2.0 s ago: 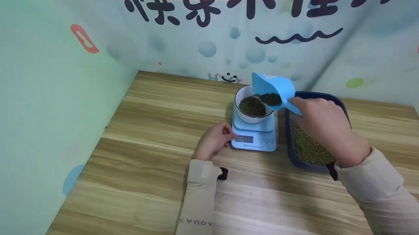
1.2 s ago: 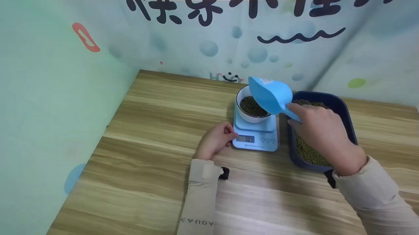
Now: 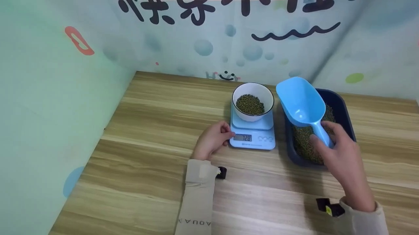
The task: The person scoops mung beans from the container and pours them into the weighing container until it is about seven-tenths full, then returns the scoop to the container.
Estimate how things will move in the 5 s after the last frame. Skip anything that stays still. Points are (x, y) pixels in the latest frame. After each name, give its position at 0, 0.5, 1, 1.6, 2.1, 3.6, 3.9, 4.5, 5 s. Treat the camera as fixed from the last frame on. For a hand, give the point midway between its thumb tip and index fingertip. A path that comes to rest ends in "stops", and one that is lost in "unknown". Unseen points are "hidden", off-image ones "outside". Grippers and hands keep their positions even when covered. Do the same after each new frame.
light blue plastic scoop: (305, 110) (307, 118) (337, 136) (342, 147) (333, 145) (316, 129) (314, 125) stops
right hand: (315, 125) (323, 133) (363, 144) (364, 142) (348, 143) (322, 136) (320, 133) (323, 130) (323, 131)

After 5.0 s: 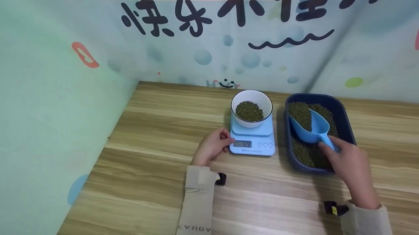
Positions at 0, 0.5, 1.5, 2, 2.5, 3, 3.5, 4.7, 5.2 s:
light blue plastic scoop: (313, 129) (314, 128) (326, 124) (340, 116) (346, 109) (343, 91) (313, 89) (284, 99) (283, 97)
right hand: (323, 136) (323, 135) (337, 134) (353, 130) (358, 126) (353, 113) (333, 102) (303, 102) (301, 99)

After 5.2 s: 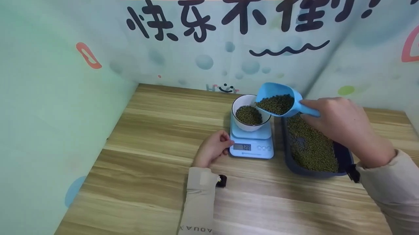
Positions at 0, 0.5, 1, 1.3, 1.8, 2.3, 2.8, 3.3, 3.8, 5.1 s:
light blue plastic scoop: (283, 102) (284, 101) (284, 99) (282, 100) (278, 101) (277, 102) (277, 101) (277, 100) (279, 97) (317, 134)
right hand: (300, 104) (301, 104) (301, 103) (299, 104) (295, 105) (294, 106) (292, 106) (292, 105) (293, 104) (332, 151)

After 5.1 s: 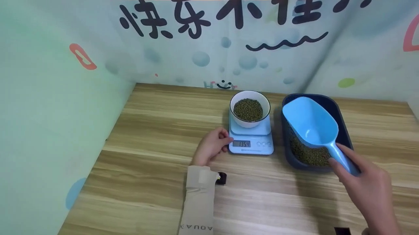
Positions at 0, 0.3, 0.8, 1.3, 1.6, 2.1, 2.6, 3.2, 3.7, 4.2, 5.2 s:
light blue plastic scoop: (316, 129) (328, 130) (331, 146) (332, 151) (337, 151) (337, 153) (365, 155) (347, 150) (334, 145) (320, 139) (311, 130)
right hand: (332, 146) (344, 146) (346, 163) (345, 168) (358, 170) (386, 156) (413, 128) (384, 132) (367, 136) (343, 139) (319, 136)

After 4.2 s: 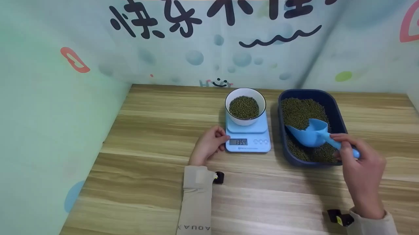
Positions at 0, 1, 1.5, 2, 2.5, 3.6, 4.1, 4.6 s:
light blue plastic scoop: (316, 135) (307, 125) (305, 123) (304, 121) (303, 122) (312, 121) (319, 116) (323, 113)
right hand: (339, 134) (315, 131) (316, 132) (314, 133) (314, 139) (321, 135) (330, 131) (335, 129)

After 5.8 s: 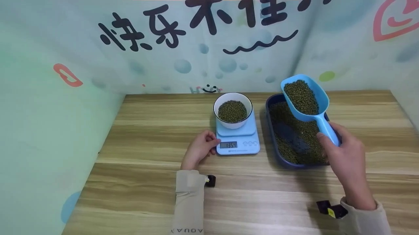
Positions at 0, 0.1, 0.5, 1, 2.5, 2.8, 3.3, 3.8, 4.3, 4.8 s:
light blue plastic scoop: (308, 104) (304, 105) (282, 101) (254, 90) (259, 103) (256, 104) (254, 106) (255, 107) (258, 107) (260, 106)
right hand: (321, 123) (318, 123) (299, 112) (282, 95) (279, 98) (274, 101) stops

